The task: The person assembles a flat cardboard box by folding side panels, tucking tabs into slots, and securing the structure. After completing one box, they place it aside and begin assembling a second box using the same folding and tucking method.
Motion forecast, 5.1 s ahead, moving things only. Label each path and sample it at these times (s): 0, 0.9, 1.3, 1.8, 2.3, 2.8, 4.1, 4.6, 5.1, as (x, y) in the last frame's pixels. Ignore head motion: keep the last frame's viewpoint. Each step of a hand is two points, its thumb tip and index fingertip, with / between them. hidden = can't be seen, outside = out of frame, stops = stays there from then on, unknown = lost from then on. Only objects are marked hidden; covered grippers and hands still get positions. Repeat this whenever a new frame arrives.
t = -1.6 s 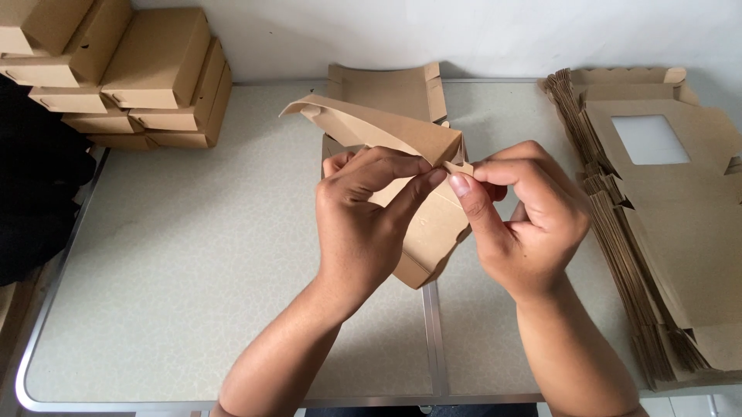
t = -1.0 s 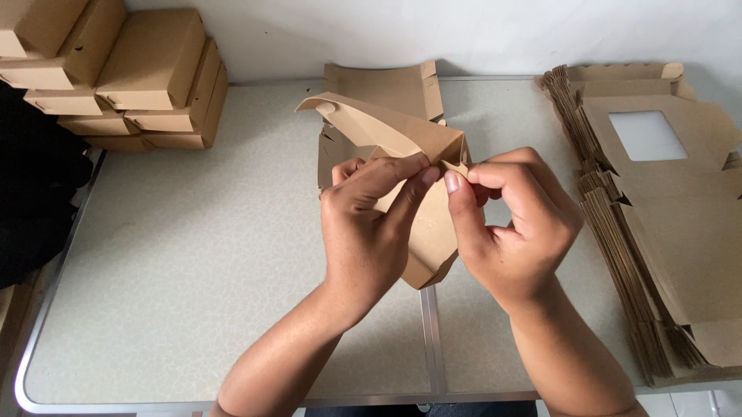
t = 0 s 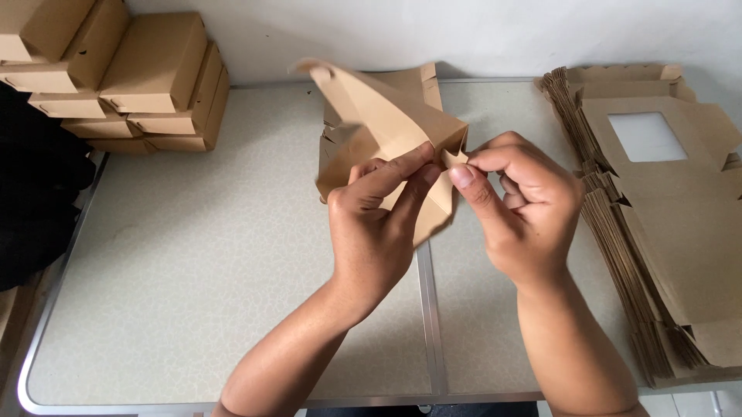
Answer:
brown cardboard clamshell box: (394, 148) (423, 236) (422, 239) (434, 225) (458, 195) (401, 218) (441, 231) (439, 233) (446, 234)
left hand: (434, 175)/(429, 148) (444, 180)/(452, 168) (432, 180)/(434, 182) (433, 193)/(454, 163) (382, 214)/(340, 133) (337, 159)/(354, 140) (410, 177)/(413, 180) (405, 183)/(405, 188) (414, 185)/(413, 188)
right hand: (459, 166)/(463, 179) (449, 179)/(479, 180) (432, 190)/(457, 182) (503, 146)/(507, 156) (593, 100)/(617, 125) (523, 122)/(535, 127) (437, 181)/(441, 175) (432, 189)/(435, 182) (440, 187)/(451, 186)

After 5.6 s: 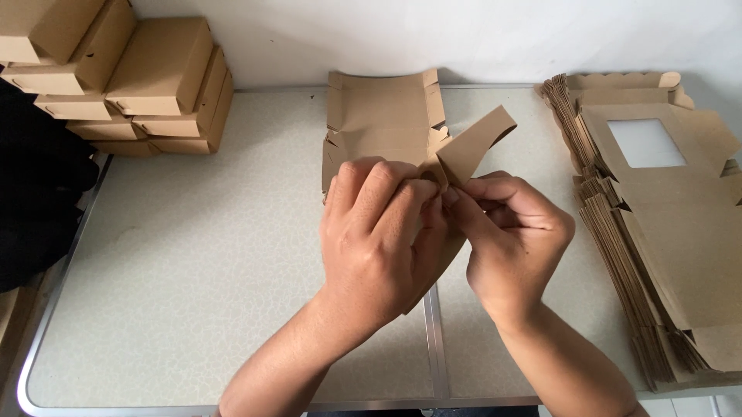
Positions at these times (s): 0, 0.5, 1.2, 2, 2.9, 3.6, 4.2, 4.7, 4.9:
brown cardboard clamshell box: (450, 226) (448, 156) (456, 167) (441, 155) (437, 151) (437, 153) (446, 160) (445, 221) (445, 228)
right hand: (450, 191)/(461, 189) (454, 192)/(463, 192) (457, 198)/(466, 199) (449, 203)/(453, 192) (451, 201)/(457, 190) (447, 201)/(454, 189) (448, 199)/(450, 188) (458, 197)/(459, 184) (455, 196)/(478, 190)

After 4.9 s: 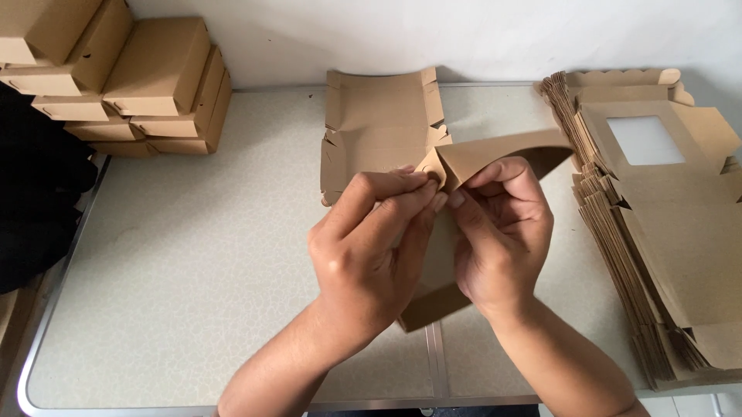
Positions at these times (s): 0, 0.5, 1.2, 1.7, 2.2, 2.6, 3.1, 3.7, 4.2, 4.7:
brown cardboard clamshell box: (443, 226) (471, 191) (445, 244) (410, 214) (399, 187) (407, 216) (402, 231) (399, 225) (392, 220) (384, 212)
left hand: (427, 194)/(434, 191) (453, 201)/(453, 189) (428, 188)/(428, 182) (302, 123)/(301, 135) (267, 107)/(256, 122) (329, 160)/(326, 145) (338, 206)/(342, 213) (330, 207)/(350, 193) (325, 212)/(338, 205) (327, 214)/(337, 216)
right hand: (454, 194)/(476, 187) (465, 197)/(500, 209) (439, 186)/(477, 188) (554, 184)/(571, 180) (491, 154)/(484, 153) (483, 167)/(472, 161) (462, 211)/(460, 202) (455, 199)/(450, 201) (449, 210)/(445, 197) (434, 260)/(441, 214)

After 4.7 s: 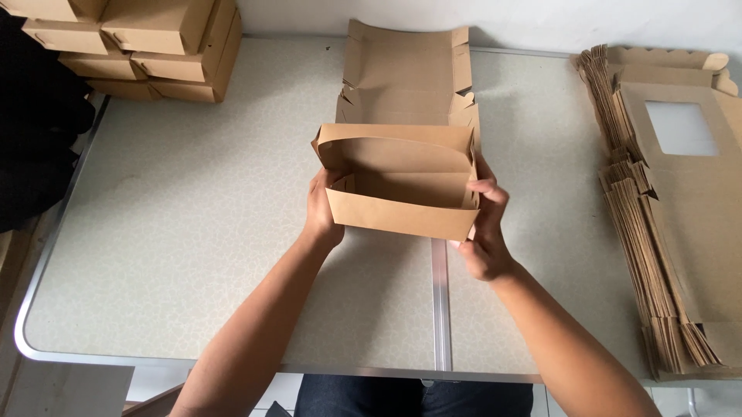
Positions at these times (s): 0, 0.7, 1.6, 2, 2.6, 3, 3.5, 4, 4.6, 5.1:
brown cardboard clamshell box: (401, 181) (415, 165) (430, 186) (428, 182) (420, 177) (420, 179) (422, 181) (423, 184) (424, 195) (412, 193)
left hand: (338, 178)/(348, 181) (346, 168)/(365, 156) (353, 189)/(376, 162) (361, 192)/(366, 150) (368, 179)/(359, 143) (361, 175)/(365, 156) (376, 189)/(369, 162) (359, 182)/(362, 155) (382, 198)/(360, 154) (379, 208)/(360, 145)
right hand: (453, 235)/(467, 187) (474, 208)/(473, 155) (491, 191)/(493, 167) (499, 185)/(496, 155) (492, 185)/(477, 159) (484, 187)/(480, 170) (482, 181)/(481, 171) (486, 211)/(512, 197) (480, 210)/(487, 168) (429, 241)/(462, 200)

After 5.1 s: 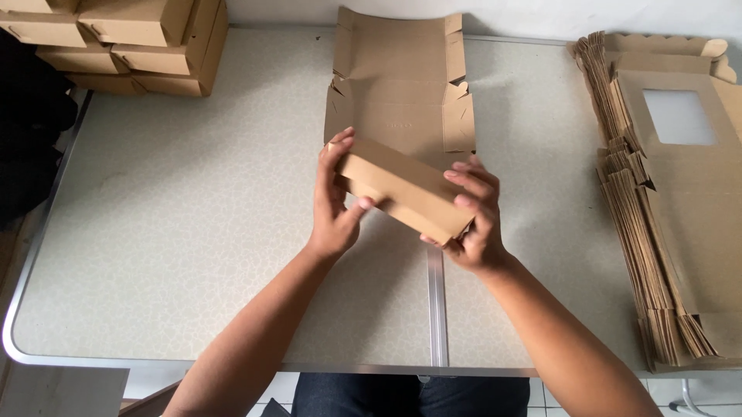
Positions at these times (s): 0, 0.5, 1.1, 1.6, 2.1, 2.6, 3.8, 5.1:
brown cardboard clamshell box: (406, 189) (390, 186) (374, 209) (219, 139) outside outside outside outside
left hand: (372, 204)/(352, 139) (363, 170)/(337, 140) (336, 157)/(349, 150) (364, 173)/(372, 183) (374, 177)/(370, 194) (359, 180)/(348, 196) (357, 153)/(336, 133) (350, 151)/(337, 121)
right hand: (424, 237)/(457, 195) (400, 234)/(424, 200) (400, 263)/(424, 226) (295, 193)/(308, 157) (169, 24)/outside (158, 31)/outside (456, 163)/(493, 140) (457, 161)/(481, 125)

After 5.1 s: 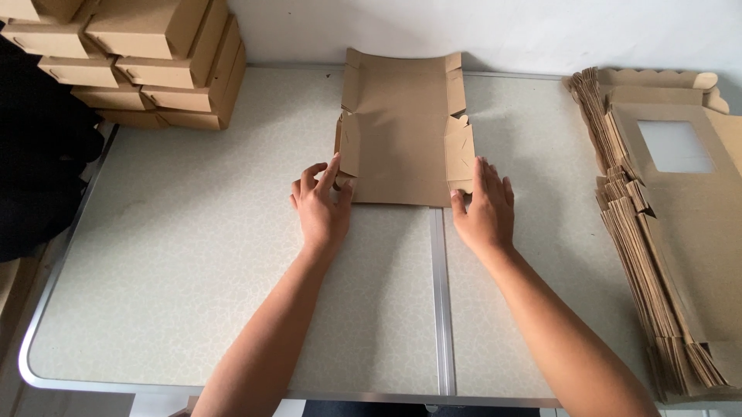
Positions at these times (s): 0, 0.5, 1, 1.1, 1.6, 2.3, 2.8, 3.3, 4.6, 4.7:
brown die-cut cardboard box blank: (403, 130) (404, 129) (407, 135) (407, 136) (410, 125) (345, 116) (354, 124) (393, 141) (410, 135) (411, 135)
left hand: (351, 186)/(339, 158) (365, 187)/(355, 174) (350, 179)/(344, 187) (347, 177)/(343, 186) (341, 170)/(338, 191) (301, 174)/(312, 184) (307, 173)/(321, 181) (315, 170)/(323, 164) (356, 195)/(353, 189) (363, 195)/(359, 188)
right hand: (454, 195)/(477, 161) (448, 184)/(469, 155) (467, 171)/(470, 176) (471, 171)/(471, 176) (480, 179)/(477, 184) (430, 209)/(434, 191) (420, 211)/(435, 182) (444, 203)/(446, 181) (461, 199)/(496, 151) (464, 197)/(495, 151)

